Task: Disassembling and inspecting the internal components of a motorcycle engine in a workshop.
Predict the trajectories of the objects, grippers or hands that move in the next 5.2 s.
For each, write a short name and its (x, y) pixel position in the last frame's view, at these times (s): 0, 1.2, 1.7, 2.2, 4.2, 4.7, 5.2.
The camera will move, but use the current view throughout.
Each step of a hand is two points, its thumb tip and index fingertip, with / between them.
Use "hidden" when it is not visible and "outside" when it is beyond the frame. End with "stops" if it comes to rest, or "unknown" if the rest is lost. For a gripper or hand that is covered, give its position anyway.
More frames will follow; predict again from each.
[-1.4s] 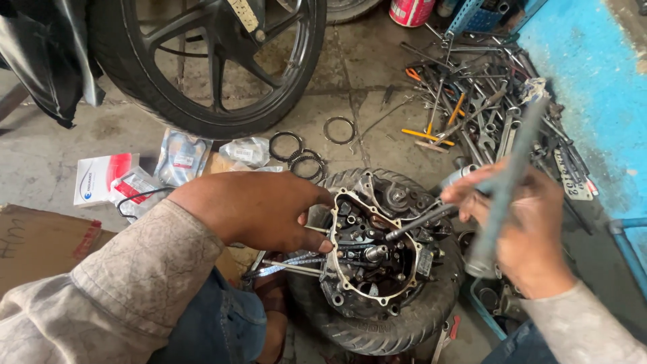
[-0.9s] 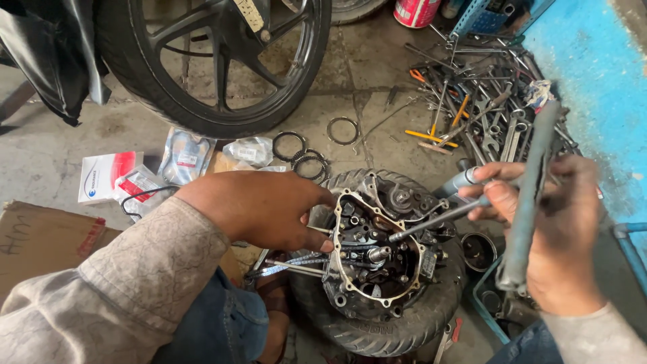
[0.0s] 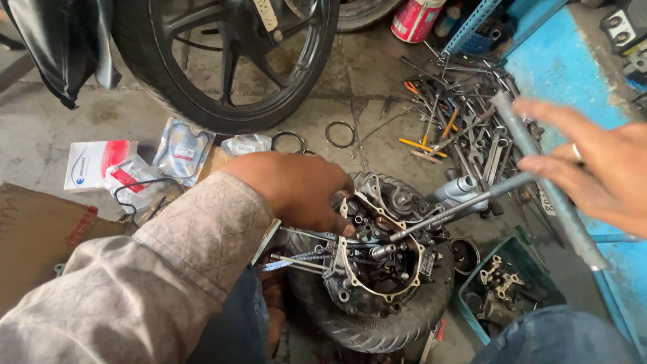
grey T-handle socket wrench: (489, 194) (464, 191) (509, 205) (499, 233) (517, 233) (516, 242) (491, 252)
left hand: (348, 236)/(349, 192) (356, 234)/(355, 187) (413, 223)/(420, 171) (405, 220)/(397, 180) (524, 252)/(506, 211) (524, 250)/(503, 209) (527, 254)/(517, 227)
right hand: (535, 169)/(533, 119) (512, 169)/(528, 151) (601, 198)/(580, 168) (576, 232)/(560, 203) unknown

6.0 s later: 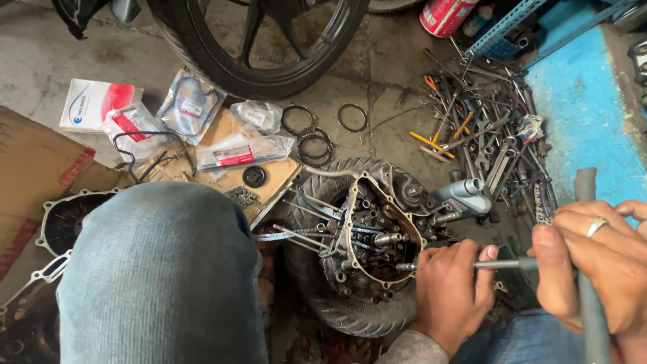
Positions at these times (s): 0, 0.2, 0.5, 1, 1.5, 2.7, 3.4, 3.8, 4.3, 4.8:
grey T-handle socket wrench: (511, 264) (509, 258) (507, 266) (508, 268) (513, 277) (509, 272) (507, 272) (509, 269) (531, 234) (520, 225)
left hand: (493, 253)/(479, 263) (495, 255)/(475, 267) (492, 260)/(471, 274) (349, 219)/(332, 194) (313, 201)/(300, 198) (313, 182)/(302, 170) (314, 185)/(305, 172) (311, 183)/(299, 170) (501, 257)/(526, 212) (485, 247)/(511, 209)
right hand: (540, 241)/(545, 255) (533, 224)/(548, 238) (519, 256)/(535, 247) (529, 235)/(549, 241) (525, 243)/(555, 258) (523, 239)/(555, 257) (524, 238)/(549, 252) (530, 236)/(561, 251) (554, 213)/(589, 218) (537, 220)/(561, 208)

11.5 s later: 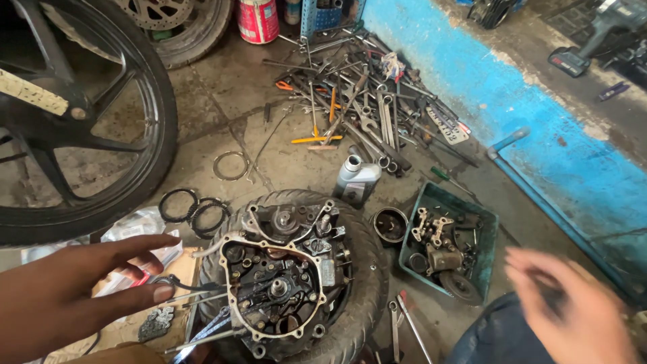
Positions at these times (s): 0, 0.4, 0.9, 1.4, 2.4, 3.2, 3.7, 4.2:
small gear with metal shaft: hidden hidden hidden hidden (417, 186) (263, 248) (262, 254) (260, 260)
left hand: (173, 290)/(171, 245) (167, 285)/(162, 254) (170, 277)/(161, 250) (161, 282)/(158, 253) (147, 280)/(149, 242) (130, 286)/(129, 250) (130, 283)/(126, 258) (133, 281)/(124, 268)
right hand: (511, 276)/(515, 258) (401, 231)/(400, 219) (397, 227)/(396, 218) (399, 236)/(400, 227) (424, 186)/(420, 178) (267, 253)/(263, 241) (265, 261)/(260, 252) (260, 264)/(260, 255)

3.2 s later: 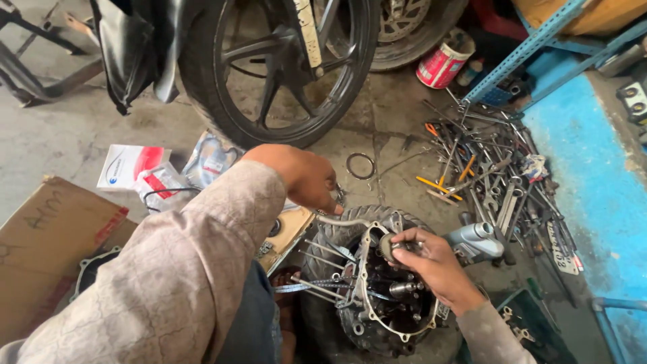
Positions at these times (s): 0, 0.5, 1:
small gear with metal shaft: (395, 247) (384, 250) (383, 254)
right hand: (399, 252)/(396, 242) (384, 257)/(382, 248) (384, 258)/(384, 251)

